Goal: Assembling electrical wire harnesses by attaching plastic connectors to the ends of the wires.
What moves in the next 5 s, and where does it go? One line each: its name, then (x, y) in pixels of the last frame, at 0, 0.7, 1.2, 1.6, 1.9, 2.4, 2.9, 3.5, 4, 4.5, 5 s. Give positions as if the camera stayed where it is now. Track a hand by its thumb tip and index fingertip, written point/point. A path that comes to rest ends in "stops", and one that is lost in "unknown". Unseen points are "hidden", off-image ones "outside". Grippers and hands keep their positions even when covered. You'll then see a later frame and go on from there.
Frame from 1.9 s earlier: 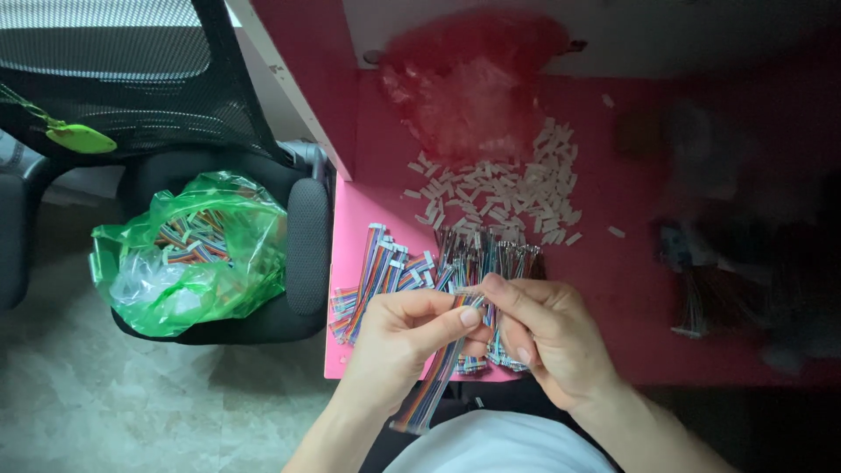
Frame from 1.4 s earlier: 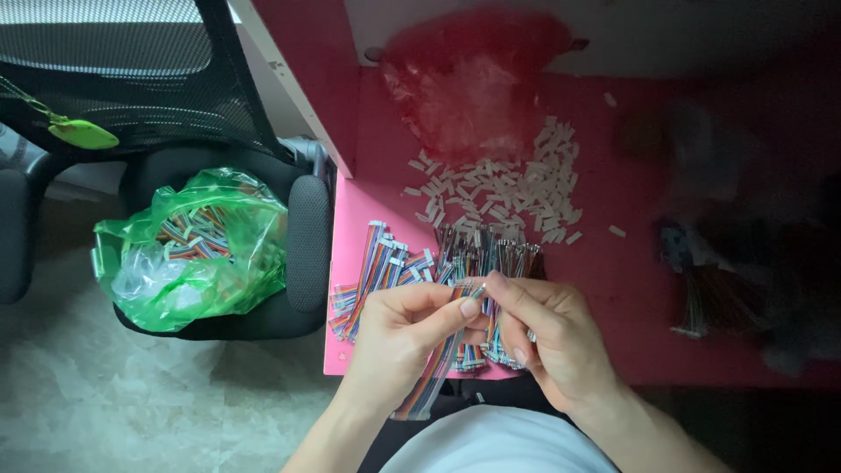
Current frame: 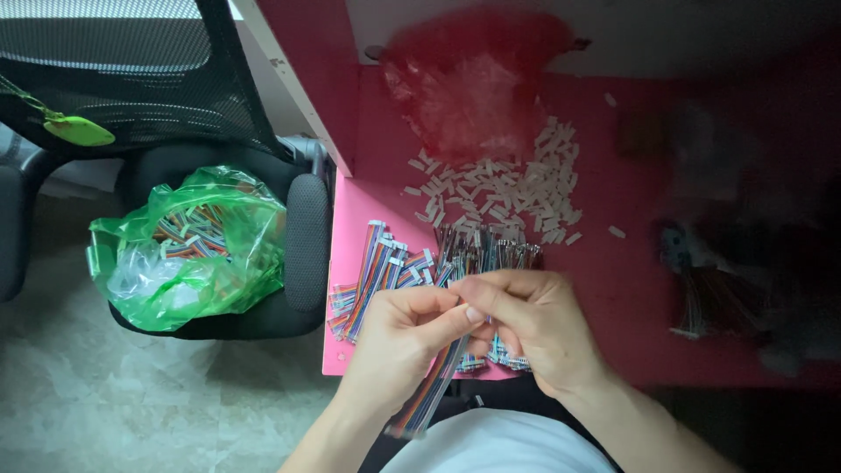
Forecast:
rainbow ribbon cable: (440, 369) (420, 375) (423, 364) (413, 361) (410, 358) (404, 361) (409, 363) (422, 352) (422, 326) (382, 302) (387, 277)
white plastic connector: hidden hidden (467, 310) (489, 319) (483, 314) (477, 316) (477, 309) (474, 311) (467, 303) (394, 245) (403, 236)
left hand: (474, 309)/(484, 323) (460, 334)/(473, 339) (473, 336)/(486, 342) (465, 335)/(469, 348) (464, 327)/(467, 342) (466, 336)/(460, 351) (469, 322)/(472, 343) (473, 321)/(458, 352) (460, 319)/(444, 340) (396, 262)/(380, 237) (392, 289)/(372, 259)
right hand: (474, 285)/(459, 293) (487, 318)/(469, 317) (483, 320)/(463, 326) (501, 314)/(476, 311) (494, 309)/(471, 313) (492, 314)/(473, 311) (484, 312)/(471, 310) (480, 317)/(469, 313) (473, 306)/(463, 306) (541, 188)/(564, 172) (508, 171)/(526, 145)

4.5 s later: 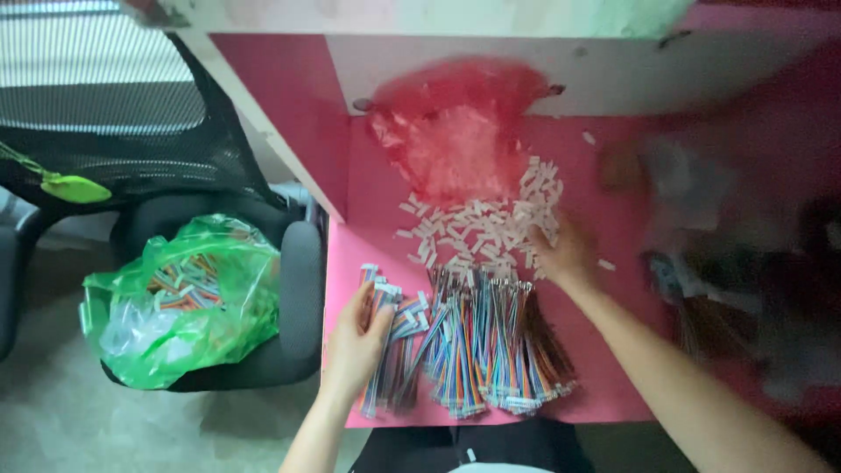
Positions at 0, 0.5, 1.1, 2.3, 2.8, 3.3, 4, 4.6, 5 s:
rainbow ribbon cable: (377, 348) (381, 325) stops
rainbow ribbon cable: hidden hidden hidden (429, 278) (438, 295) (437, 320) (447, 401) (441, 406) (442, 412)
handful of white connectors: (539, 217) (531, 220) (539, 209) (524, 369) (511, 380) (510, 389) (520, 363) (525, 373) (520, 372)
left hand: (390, 307)/(374, 281) (387, 334)/(366, 304) (462, 395)/(435, 357) (475, 359)/(466, 340) (453, 345)/(465, 346) (431, 322)/(444, 326) (474, 355)/(480, 364) (470, 353)/(479, 364) (473, 358)/(481, 371)
right hand: (530, 226)/(551, 209) (498, 209)/(513, 184) (537, 184)/(528, 182) (487, 325)/(492, 340) (468, 365)/(474, 383) (467, 384)/(468, 400) (477, 318)/(469, 338) (490, 325)/(491, 351) (492, 325)/(497, 352)

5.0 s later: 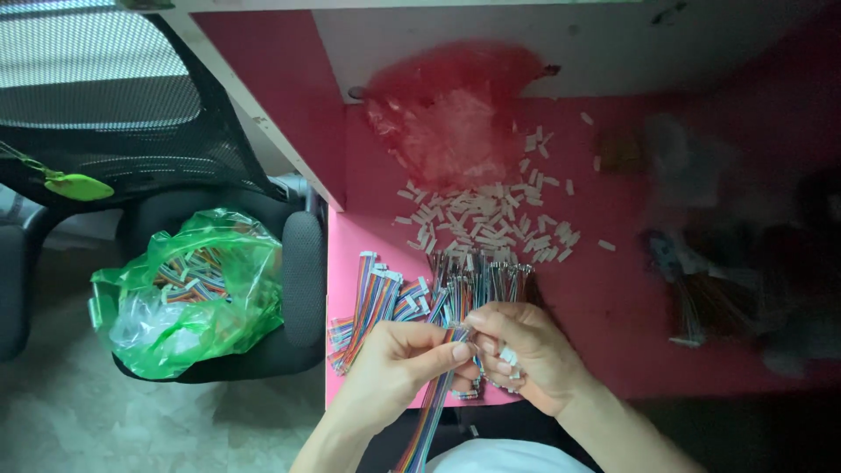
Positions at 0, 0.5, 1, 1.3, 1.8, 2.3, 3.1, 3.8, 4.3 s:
rainbow ribbon cable: (432, 402) (433, 403) (419, 401) (419, 409) (409, 403) (414, 402) (416, 408) (412, 401) (412, 413)
handful of white connectors: (510, 360) (506, 359) (499, 363) (499, 370) (484, 367) (504, 369) (494, 350) (511, 367) (510, 375)
white plastic connector: hidden hidden hidden hidden hidden hidden hidden (456, 336) (457, 353)
left hand: (462, 348)/(471, 360) (457, 350)/(471, 358) (450, 338)/(464, 346) (451, 340)/(469, 349) (440, 341)/(456, 343) (452, 346)/(466, 349) (452, 354)/(470, 358) (446, 353)/(464, 361) (458, 375)/(471, 379)
right hand: (482, 314)/(487, 341) (478, 308)/(492, 351) (463, 315)/(447, 330) (470, 317)/(458, 338) (476, 312)/(437, 333) (467, 326)/(451, 339) (482, 312)/(451, 312) (478, 344)/(468, 347) (476, 351)/(454, 355)

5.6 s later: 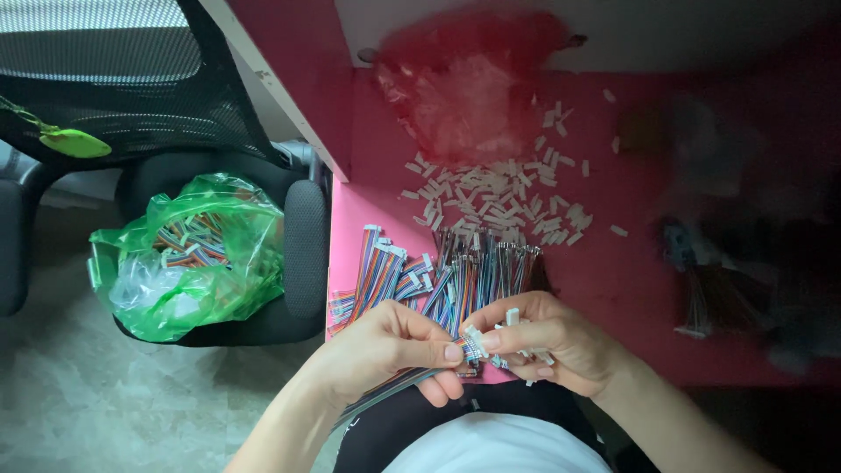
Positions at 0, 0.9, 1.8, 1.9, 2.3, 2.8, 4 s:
rainbow ribbon cable: (402, 381) (409, 376) (410, 352) (416, 335) (416, 329) (379, 301) hidden
handful of white connectors: (523, 342) (506, 318) (498, 314) (501, 305) (494, 309) (544, 293) (516, 360)
white plastic connector: (477, 340) (465, 326) (458, 324) (461, 309) (452, 312) hidden hidden
left hand: (455, 351)/(461, 366) (462, 341)/(456, 359) (453, 332)/(440, 356) (454, 328)/(447, 350) (451, 325)/(432, 348) (457, 334)/(424, 309) (459, 275)/(473, 284)
right hand: (492, 339)/(473, 338) (471, 330)/(465, 329) (464, 332)/(461, 327) (469, 313)/(466, 315) (460, 314)/(456, 313) (536, 249)/(514, 263) (476, 352)/(473, 365)

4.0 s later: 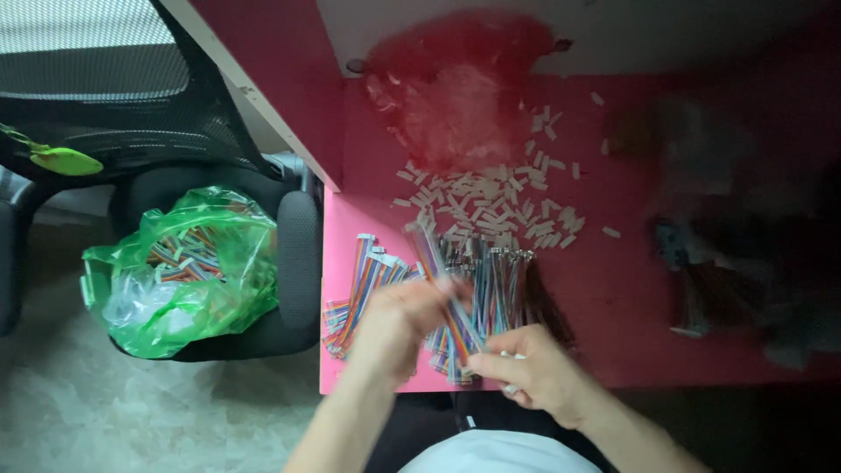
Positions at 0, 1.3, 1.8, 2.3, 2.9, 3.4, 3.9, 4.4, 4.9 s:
rainbow ribbon cable: (447, 300) (466, 367) (453, 380) (438, 385) (434, 390) (427, 394) (401, 399) (396, 400) (393, 398)
handful of white connectors: (513, 368) (524, 326) (524, 330) (515, 337) (508, 339) (502, 336) (520, 334) (521, 335) (525, 327)
white plastic connector: hidden hidden hidden hidden (468, 322) (469, 334) (483, 344) (484, 350) (482, 342)
left hand: (453, 285)/(467, 294) (482, 319)/(498, 325) (480, 329)/(496, 336) (471, 320)/(488, 334) (461, 342)/(479, 347) (468, 351)/(482, 362) (457, 364)/(464, 379) (456, 360)/(460, 376) (464, 360)/(466, 377)
right hand: (472, 361)/(470, 375) (491, 279)/(471, 297) (494, 284)/(506, 323) (480, 290)/(459, 301) (481, 301)/(480, 310) (487, 338)/(458, 330) (497, 344)/(476, 337) stops

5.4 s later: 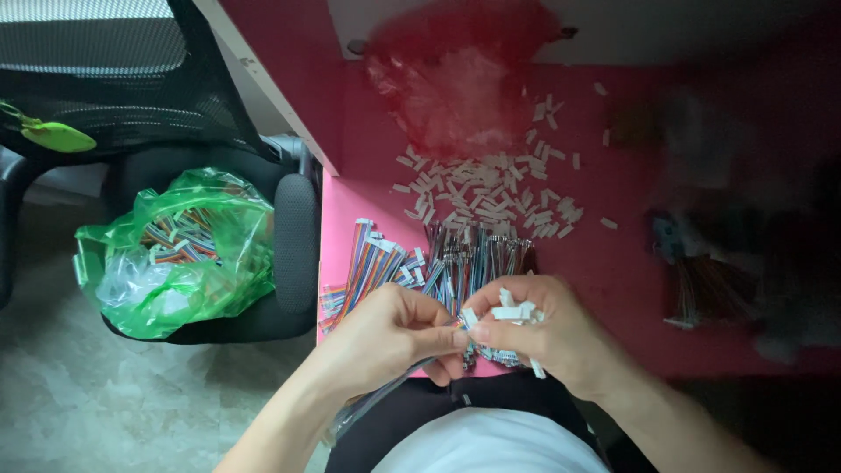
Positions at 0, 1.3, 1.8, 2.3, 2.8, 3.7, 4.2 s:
rainbow ribbon cable: (392, 381) (416, 336) (404, 330) (371, 301) (371, 301) hidden hidden
rainbow ribbon cable: hidden hidden hidden (453, 313) (461, 291) (451, 315) (469, 360)
handful of white connectors: (518, 314) (513, 305) (504, 296) (542, 299) (533, 331) (542, 343) (550, 327)
white plastic connector: (470, 319) (472, 313) (458, 299) hidden hidden hidden hidden
left hand: (464, 339)/(459, 359) (459, 327)/(437, 349) (446, 308)/(449, 322) (469, 369)/(436, 360) (496, 327)/(484, 348) (443, 260)/(459, 267) (494, 317)/(507, 321)
right hand: (476, 331)/(469, 322) (480, 316)/(475, 307) (471, 309)/(465, 304) (528, 269)/(508, 273) (497, 339)/(505, 358) (499, 366)/(490, 373) (516, 272)/(505, 304)

